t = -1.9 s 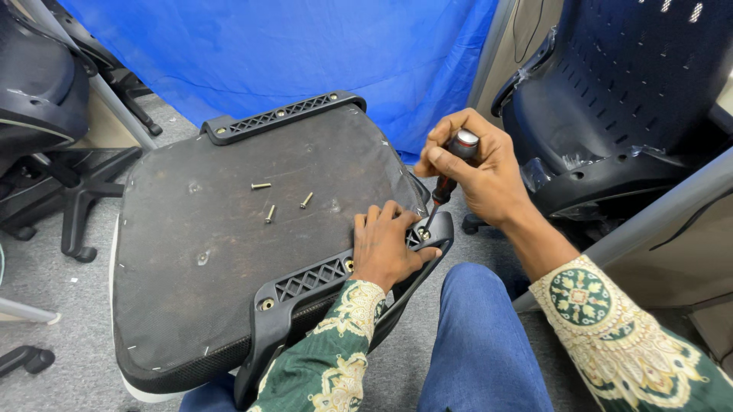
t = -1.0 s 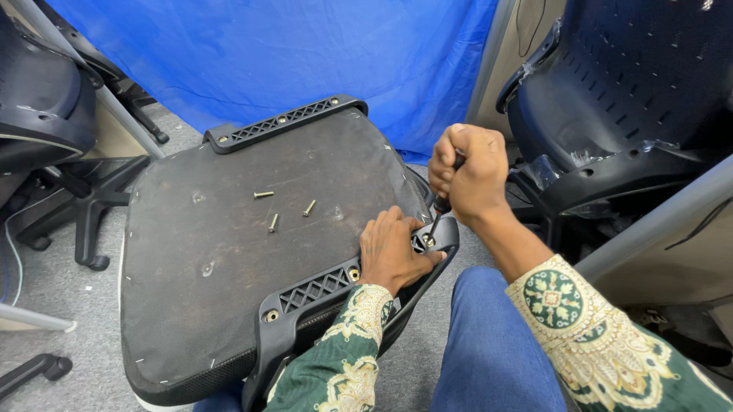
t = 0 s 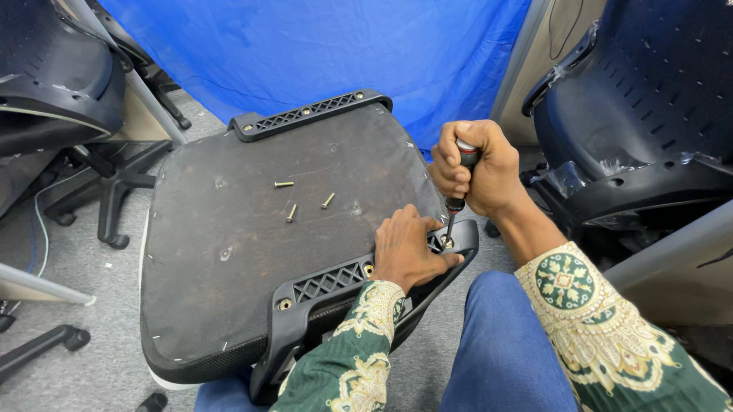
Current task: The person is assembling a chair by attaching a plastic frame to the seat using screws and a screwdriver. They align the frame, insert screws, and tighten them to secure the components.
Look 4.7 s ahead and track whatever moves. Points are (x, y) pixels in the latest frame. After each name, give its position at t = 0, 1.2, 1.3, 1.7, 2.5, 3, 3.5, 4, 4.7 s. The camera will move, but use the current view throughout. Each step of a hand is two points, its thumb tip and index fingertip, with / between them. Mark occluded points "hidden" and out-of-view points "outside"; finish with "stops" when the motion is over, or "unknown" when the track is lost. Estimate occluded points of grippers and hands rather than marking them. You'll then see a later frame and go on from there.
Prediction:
left hand: (462, 262)/(439, 229) (459, 259)/(436, 228) (460, 259)/(436, 229) (459, 260)/(436, 230) (461, 258)/(444, 224) (463, 234)/(447, 233) (460, 265)/(433, 226) (458, 258)/(435, 226) (451, 248)/(428, 222)
right hand: (464, 122)/(460, 161) (479, 118)/(473, 169) (470, 140)/(468, 178) (471, 140)/(466, 172) (466, 126)/(451, 152) (430, 172)/(440, 166) (463, 200)/(466, 185) (465, 198)/(470, 174) (462, 201)/(470, 185)

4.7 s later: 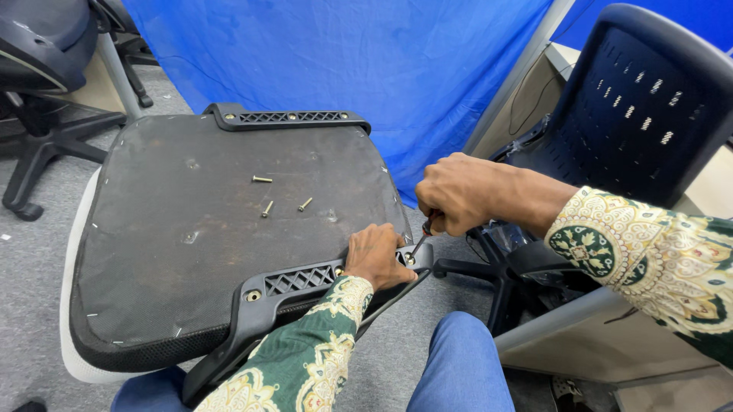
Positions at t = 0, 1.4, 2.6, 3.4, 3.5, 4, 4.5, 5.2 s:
red and black screwdriver: (431, 223) (421, 245) (445, 245) (396, 263) (375, 252) (333, 251) (312, 250) (312, 250)
silver screw: (305, 204) (305, 204) (305, 204) (305, 204) (305, 204) (305, 204) (305, 204) (324, 202)
left hand: (412, 273)/(395, 246) (413, 268)/(398, 247) (414, 265)/(398, 235) (346, 228)/(342, 225) (332, 224)/(328, 222) (311, 239)/(307, 230) (309, 240)/(305, 229) (295, 255)/(295, 241)
right hand: (437, 230)/(446, 217) (437, 232)/(431, 228) (447, 227)/(447, 213) (392, 228)/(385, 208) (380, 226)/(373, 204) (361, 233)/(355, 216) (324, 212)/(312, 193) (327, 202)/(324, 201)

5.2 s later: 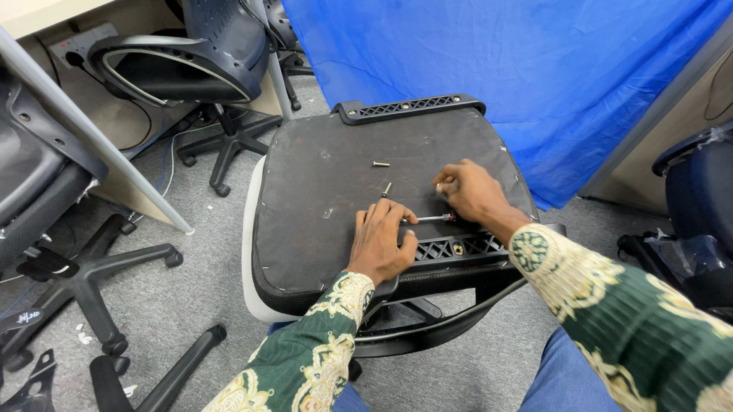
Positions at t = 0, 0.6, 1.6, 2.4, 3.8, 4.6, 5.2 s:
red and black screwdriver: (447, 217) (447, 217) (447, 217) (447, 217) (469, 214) (534, 186) (533, 194)
silver screw: (440, 185) (462, 244) (454, 251) (455, 253) (459, 247) stops
left hand: (411, 234)/(412, 221) (458, 278)/(446, 241) (461, 275)/(443, 244) (459, 276)/(442, 246) (438, 229)/(427, 202) (466, 257)/(459, 238) (464, 254)/(457, 247)
right hand: (441, 186)/(439, 186) (464, 235)/(454, 229) (457, 255)/(450, 247) (459, 257)/(453, 246) (475, 221)/(485, 208) (505, 147)/(505, 125) (488, 164)/(491, 139)

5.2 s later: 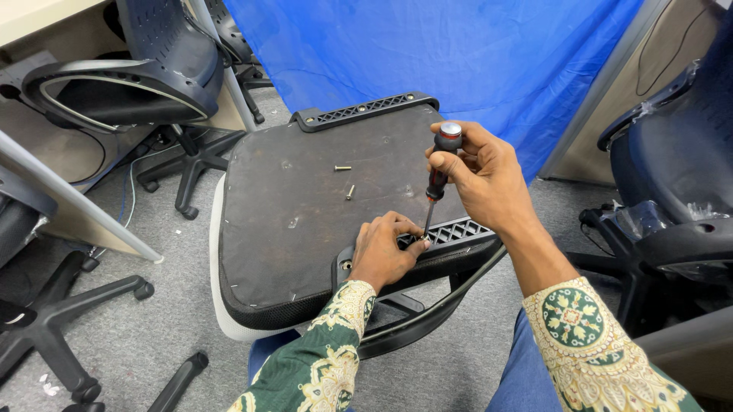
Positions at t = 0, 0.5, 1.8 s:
red and black screwdriver: (439, 175) (430, 183) (426, 185)
right hand: (432, 154)/(433, 130) (411, 173)/(417, 135) (423, 184)/(417, 139)

